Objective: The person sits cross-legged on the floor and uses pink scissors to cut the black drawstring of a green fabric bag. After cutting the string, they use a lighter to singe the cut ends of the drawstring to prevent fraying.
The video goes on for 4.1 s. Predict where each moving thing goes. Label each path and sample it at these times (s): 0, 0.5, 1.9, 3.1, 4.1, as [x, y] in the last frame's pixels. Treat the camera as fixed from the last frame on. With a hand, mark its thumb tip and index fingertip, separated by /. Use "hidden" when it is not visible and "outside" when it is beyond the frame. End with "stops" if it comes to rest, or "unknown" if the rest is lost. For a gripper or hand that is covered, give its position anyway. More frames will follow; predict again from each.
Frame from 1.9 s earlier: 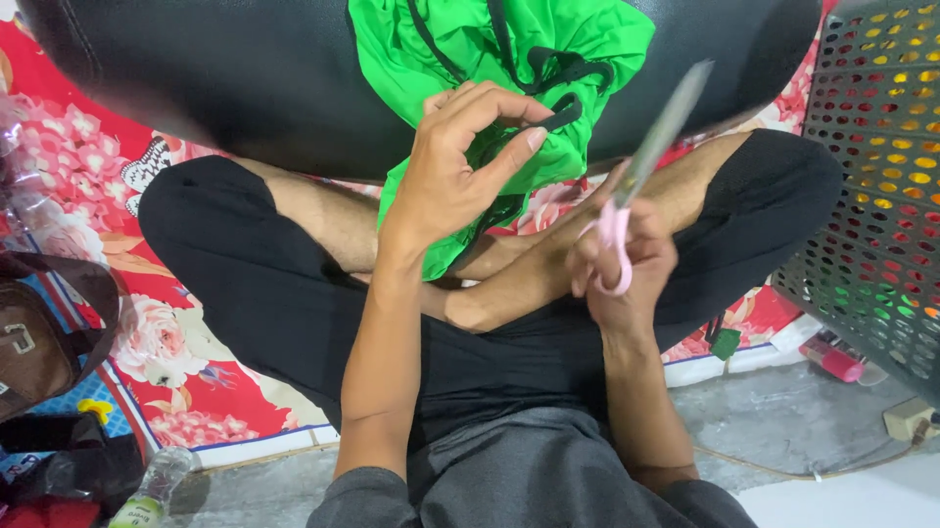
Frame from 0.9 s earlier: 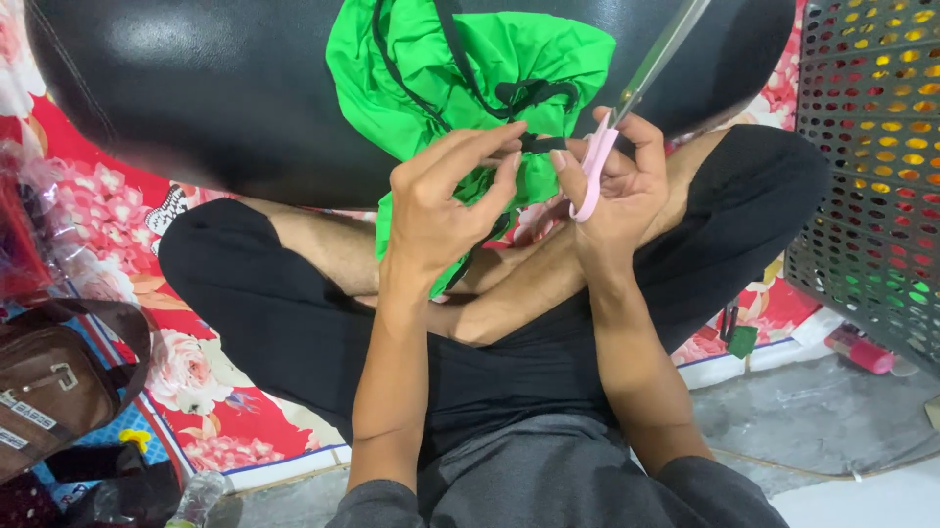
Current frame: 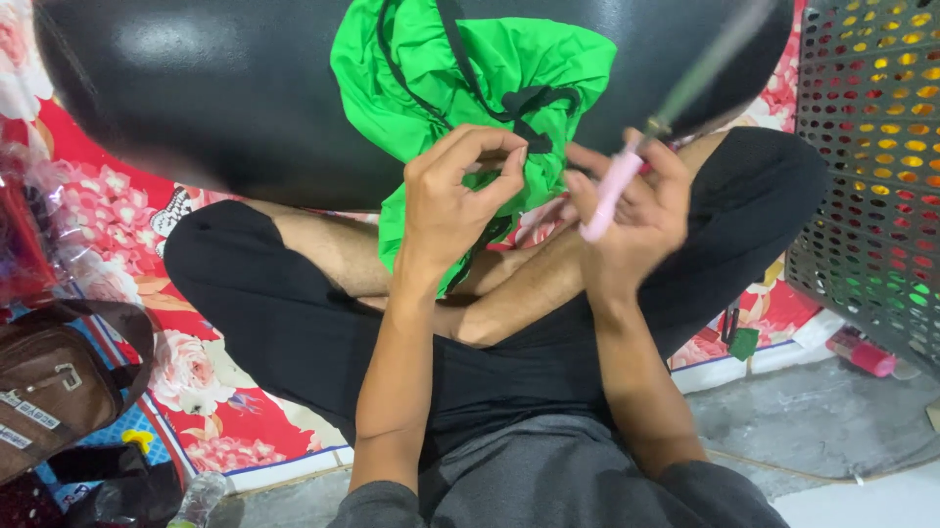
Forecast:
pink-handled scissors: [646, 139] [545, 263] [623, 119] [650, 137] [563, 251]
left hand: [520, 150]/[523, 148] [516, 152]/[520, 147] [530, 158]/[536, 136] [538, 160]/[535, 150] [538, 159]/[533, 151]
right hand: [566, 170]/[634, 134] [523, 316]/[532, 272] [558, 162]/[623, 114] [554, 187]/[643, 147] [537, 305]/[552, 262]

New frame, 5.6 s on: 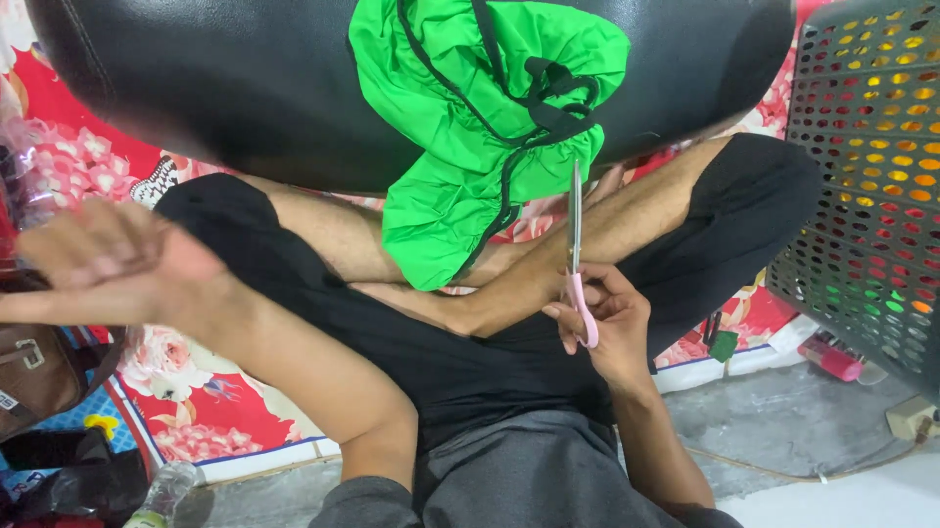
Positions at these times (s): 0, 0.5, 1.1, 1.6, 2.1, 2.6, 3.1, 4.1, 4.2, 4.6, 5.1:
green fabric bag with black drawstring: [477, 117] [479, 95] [476, 98] [478, 97] [478, 96] [477, 97] stops
pink-handled scissors: [576, 264] [648, 211] [646, 126] [651, 132] [645, 137] [648, 142] [651, 141] [644, 149] [643, 147] [648, 141] [659, 146]
left hand: [19, 244]/[77, 258] [562, 157]/[566, 133] [540, 187]/[550, 166] [541, 182]/[547, 171] [537, 172]/[541, 167] [535, 183]/[544, 166] [537, 183]/[550, 172] [500, 165]/[527, 154] [486, 155]/[518, 147] [473, 155]/[510, 137] [473, 159]/[514, 135]
right hand: [544, 311]/[565, 277] [593, 243]/[628, 227] [565, 170]/[629, 127] [566, 173]/[631, 133] [559, 175]/[627, 138] [562, 179]/[629, 140] [566, 177]/[633, 137] [545, 189]/[617, 145] [548, 183]/[619, 141] [555, 176]/[621, 139] [578, 178]/[643, 141]

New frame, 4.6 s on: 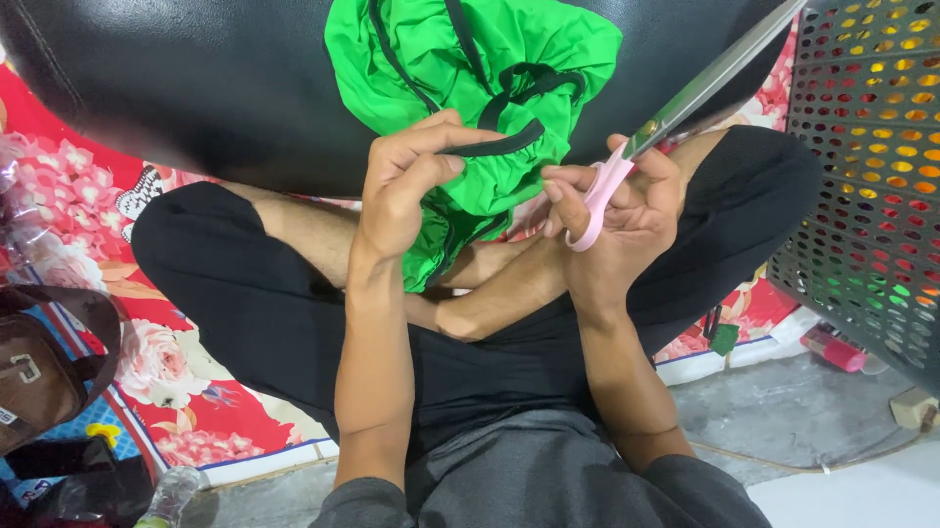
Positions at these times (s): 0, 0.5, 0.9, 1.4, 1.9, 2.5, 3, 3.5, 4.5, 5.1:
green fabric bag with black drawstring: [470, 100] [470, 101] [467, 104] [472, 108] [493, 94] [493, 94] [494, 89] [502, 98] [520, 123] [529, 130]
pink-handled scissors: [640, 142] [653, 147] [823, 245] hidden hidden hidden hidden hidden hidden hidden
small lighter with metal top: hidden hidden hidden hidden hidden hidden hidden hidden [718, 307] [809, 310]
left hand: [458, 162]/[497, 142] [458, 166]/[500, 139] [481, 161]/[510, 117] [549, 178]/[549, 179] [546, 213]/[553, 212] [544, 208]/[548, 210] [532, 161]/[558, 138] [543, 167]/[546, 157] [482, 135]/[467, 126] [578, 177]/[585, 169]
right hand: [545, 181]/[613, 141] [569, 182]/[636, 142] [739, 260]/[801, 262] [690, 300]/[707, 289] [647, 264]/[676, 257] [644, 255]/[662, 250] [644, 249]/[657, 246] [652, 226]/[659, 228] [675, 332]/[691, 306] [783, 285]/[801, 277]

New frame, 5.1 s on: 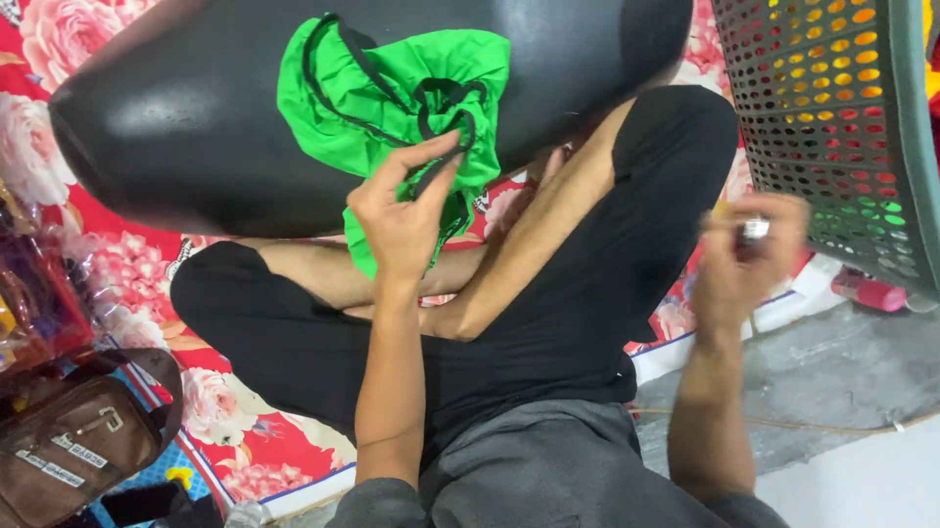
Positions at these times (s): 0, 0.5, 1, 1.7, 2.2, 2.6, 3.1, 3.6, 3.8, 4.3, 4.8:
green fabric bag with black drawstring: [404, 125] [378, 114] [377, 105] [374, 106] [378, 103] [380, 105] [384, 106] stops
small lighter with metal top: [752, 235] [497, 134] [470, 149] [486, 129] [499, 154] [485, 177] [492, 178] [487, 172] [489, 162] [498, 163] [492, 141]
left hand: [463, 155]/[456, 144] [440, 163]/[436, 154] [433, 142]/[417, 121] [443, 149]/[416, 118] [424, 144]/[409, 128] [421, 160]/[457, 83] [452, 166]/[436, 150] [444, 154]/[434, 142] [440, 153]/[429, 146] [430, 138]/[432, 136] [428, 128]/[430, 134]
right hand: [724, 218]/[733, 204] [443, 138]/[449, 119] [449, 127]/[439, 108] [465, 134]/[462, 117] [441, 166]/[450, 137] [464, 161]/[458, 152] [467, 159]/[462, 146] [459, 166]/[462, 155] [443, 169]/[449, 157] [442, 170]/[452, 143] [460, 155]/[464, 142]

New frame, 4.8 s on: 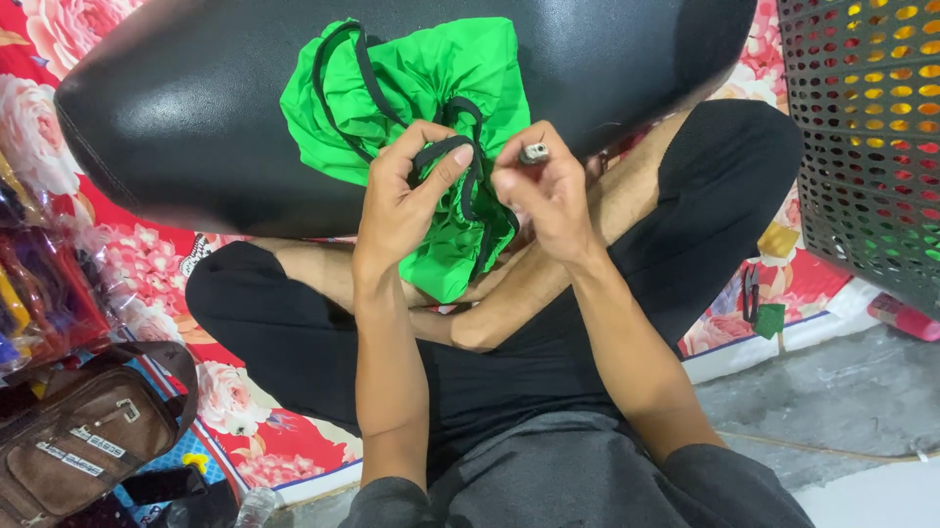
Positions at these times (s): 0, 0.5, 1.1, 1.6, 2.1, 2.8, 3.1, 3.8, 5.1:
green fabric bag with black drawstring: [419, 129] [421, 132] [427, 133] [427, 134] [427, 135] [428, 132] [428, 132] [431, 138] [434, 141]
small lighter with metal top: [533, 158] [510, 157] [511, 171] [498, 176] [493, 192] [486, 233] [478, 246] [501, 179] [493, 184]
left hand: [467, 148]/[468, 153] [463, 152]/[468, 153] [469, 158]/[476, 169] [466, 157]/[473, 167] [461, 152]/[470, 162] [437, 139]/[452, 149] [438, 136]/[459, 150] [449, 142]/[466, 160] [452, 139]/[463, 129]
right hand: [497, 173]/[502, 157] [504, 157]/[498, 142] [523, 138]/[509, 184] [509, 145]/[496, 180] [499, 158]/[486, 189] [502, 221]/[454, 160] [489, 235]/[448, 175] [521, 154]/[486, 176] [511, 167]/[504, 162]

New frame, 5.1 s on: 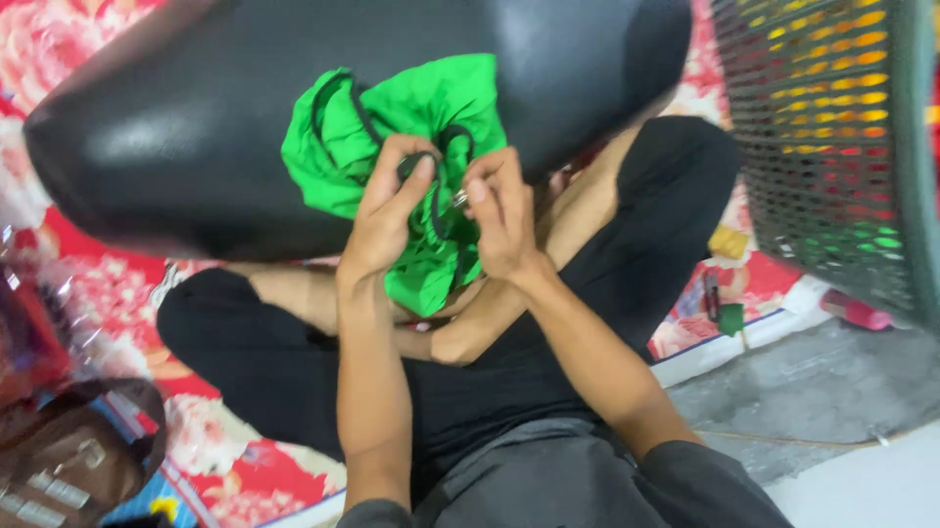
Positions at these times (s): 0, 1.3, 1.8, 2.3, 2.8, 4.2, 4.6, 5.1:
green fabric bag with black drawstring: [407, 161] [391, 173] [383, 188] [380, 191] [376, 189] [373, 195] [357, 227] [354, 303]
small lighter with metal top: [464, 199] [468, 234] [467, 247] [472, 258] [463, 272] [479, 222] [502, 250] [500, 338]
left hand: [424, 159]/[434, 150] [406, 152]/[413, 147] [370, 177]/[378, 153] [363, 180]/[374, 167] [346, 176]/[363, 180] [343, 181]/[348, 155] [399, 295]/[392, 285] [386, 322]/[382, 296]
right hand: [480, 183]/[474, 180] [428, 238]/[451, 190] [432, 219]/[438, 210] [451, 217]/[446, 219] [448, 227]/[439, 236] [433, 218]/[437, 211] [445, 241]/[446, 235] [455, 312]/[461, 298]

